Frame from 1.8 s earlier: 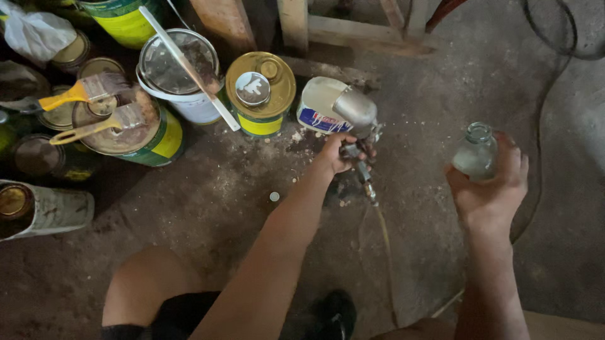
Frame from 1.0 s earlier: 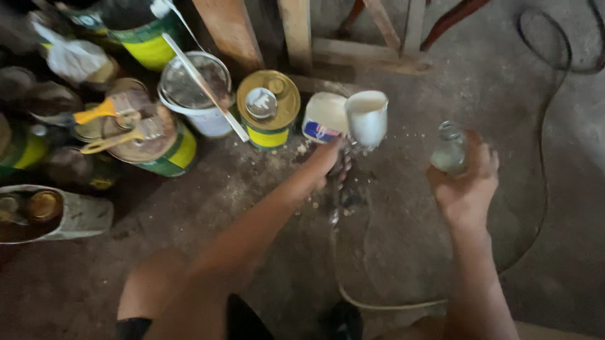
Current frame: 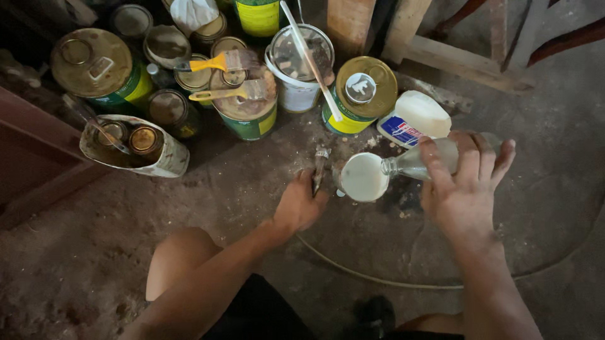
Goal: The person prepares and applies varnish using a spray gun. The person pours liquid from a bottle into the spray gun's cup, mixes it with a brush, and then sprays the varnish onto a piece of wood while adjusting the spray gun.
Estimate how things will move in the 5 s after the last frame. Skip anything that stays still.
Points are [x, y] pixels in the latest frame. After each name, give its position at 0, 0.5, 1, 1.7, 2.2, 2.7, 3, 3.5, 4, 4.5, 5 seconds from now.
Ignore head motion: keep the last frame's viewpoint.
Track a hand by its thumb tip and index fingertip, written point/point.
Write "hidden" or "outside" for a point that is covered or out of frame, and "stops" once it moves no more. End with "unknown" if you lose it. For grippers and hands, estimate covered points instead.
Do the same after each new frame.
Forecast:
metal spray gun with paint cup: [322, 170] [324, 168] [326, 168] [292, 151] [285, 151] [287, 150] [277, 149] [274, 149] [275, 152] [283, 148] [340, 151]
clear glass bottle: [435, 159] [435, 156] [432, 159] hidden hidden hidden hidden hidden hidden hidden [308, 157]
thin yellowish air hose: [388, 281] [383, 278] [385, 280] [362, 276] [392, 273] [397, 276] [401, 280] [334, 271] [328, 265] [336, 272] [345, 274]
left hand: [326, 187]/[315, 173] [323, 191]/[316, 174] [326, 187]/[319, 171] [290, 159]/[296, 162] [288, 162]/[288, 168] [289, 164]/[290, 168] [279, 160]/[281, 166] [278, 161]/[280, 167] [278, 164]/[282, 170] [288, 157]/[295, 169] [357, 179]/[340, 164]
right hand: [435, 175]/[424, 144] [432, 167]/[421, 146] [429, 176]/[420, 145] [320, 162]/[338, 136] [323, 183]/[342, 169] [350, 182]/[350, 187] [331, 149]/[329, 142] [325, 147]/[321, 139] [320, 145]/[320, 134] [340, 163]/[340, 151] [320, 211]/[330, 177]

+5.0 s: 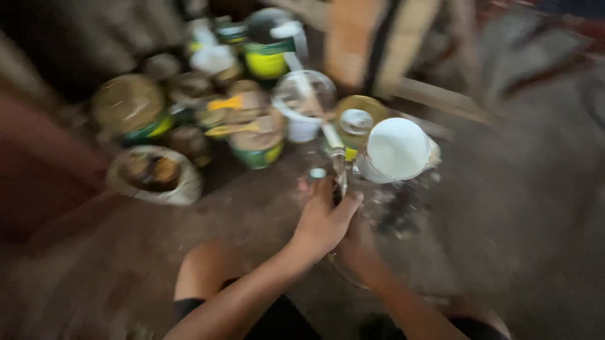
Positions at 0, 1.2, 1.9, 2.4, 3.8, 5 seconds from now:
metal spray gun with paint cup: [341, 172] outside outside outside outside outside
thin yellowish air hose: [350, 280] outside [493, 335] [486, 318] [479, 312] outside
left hand: [356, 193]/[342, 182] [542, 294]/[543, 301] [554, 316]/[550, 321] outside outside outside
right hand: [326, 225]/[334, 195] outside outside [582, 302]/[592, 301] [585, 293]/[590, 293] outside

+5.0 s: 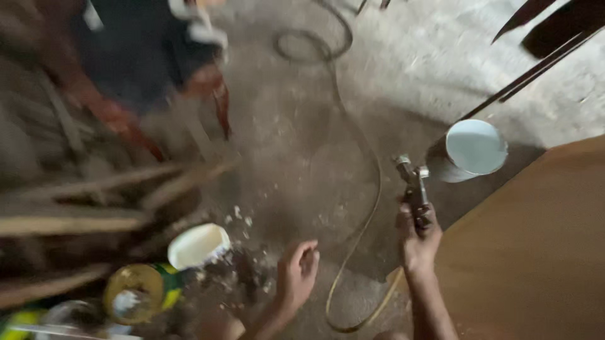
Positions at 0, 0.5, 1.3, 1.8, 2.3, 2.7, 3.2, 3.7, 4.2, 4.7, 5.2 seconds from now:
metal spray gun with paint cup: [416, 184] [566, 94] outside outside outside outside outside outside outside outside outside
thin yellowish air hose: [333, 297] [445, 122] outside hidden hidden hidden hidden hidden hidden hidden hidden
left hand: [316, 251]/[313, 242] [398, 174]/[385, 175] outside outside outside outside outside outside outside outside outside
right hand: [405, 207]/[407, 201] [573, 118]/[564, 106] outside outside outside outside outside outside outside stops

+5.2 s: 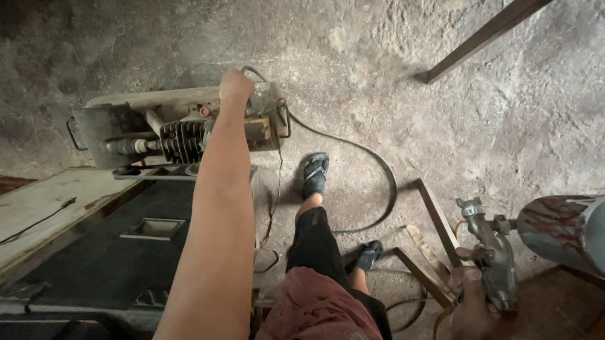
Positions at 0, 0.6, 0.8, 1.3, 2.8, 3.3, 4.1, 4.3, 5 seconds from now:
metal spray gun with paint cup: [493, 246] [521, 288] [521, 295] outside outside outside outside outside outside
left hand: [245, 81]/[240, 79] [252, 79]/[246, 84] [325, 114]/[327, 112] outside outside outside outside outside outside
right hand: [472, 270]/[476, 251] [492, 299]/[491, 282] [495, 319]/[490, 303] outside outside outside outside outside outside

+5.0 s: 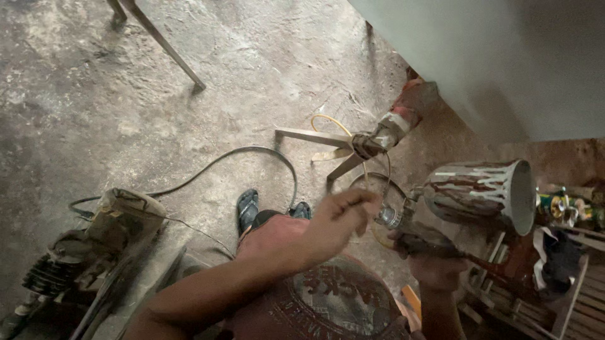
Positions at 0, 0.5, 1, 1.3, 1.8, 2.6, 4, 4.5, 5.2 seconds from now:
metal spray gun with paint cup: [421, 234] [402, 223] [389, 192] [399, 197] [522, 309] outside outside outside outside
thin yellowish air hose: [336, 122] [337, 125] [369, 197] [368, 192] [422, 242] [517, 216] [595, 183] [592, 179] [598, 177]
left hand: [369, 209]/[377, 206] [364, 198]/[372, 209] [341, 199]/[342, 205] [343, 203]/[340, 207] [407, 225]/[402, 228] [547, 294]/[539, 291] outside outside outside
right hand: [467, 263]/[412, 224] [440, 255]/[389, 221] [398, 210]/[381, 208] [410, 219]/[393, 221] [519, 321]/[491, 315] outside/[591, 330] outside outside outside

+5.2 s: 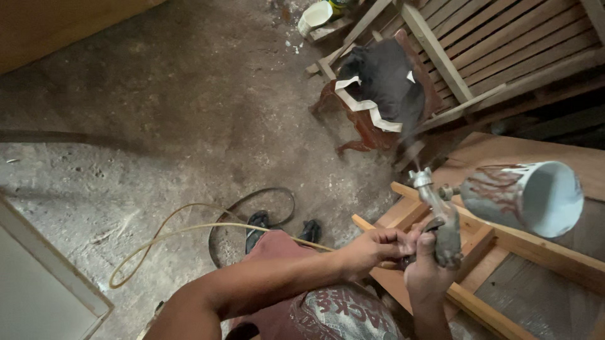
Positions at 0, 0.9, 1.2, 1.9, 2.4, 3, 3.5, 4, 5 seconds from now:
metal spray gun with paint cup: [442, 210] [424, 222] [407, 225] [404, 230] stops
thin yellowish air hose: [194, 228] [205, 238] [203, 249] [191, 215] stops
left hand: [404, 249]/[410, 246] [412, 277]/[436, 262] [416, 289]/[436, 282] [417, 303]/[436, 295] [410, 297]/[425, 284] [412, 294]/[423, 282] [405, 293]/[428, 283] [411, 298]/[431, 287] [412, 298]/[430, 287]
right hand: [429, 232]/[425, 226] [405, 258]/[416, 248] [410, 256]/[413, 257] [409, 265]/[410, 269] [403, 262]/[405, 264] [393, 267]/[397, 260] [401, 264]/[406, 259] [401, 259]/[404, 254] [412, 255]/[419, 262]

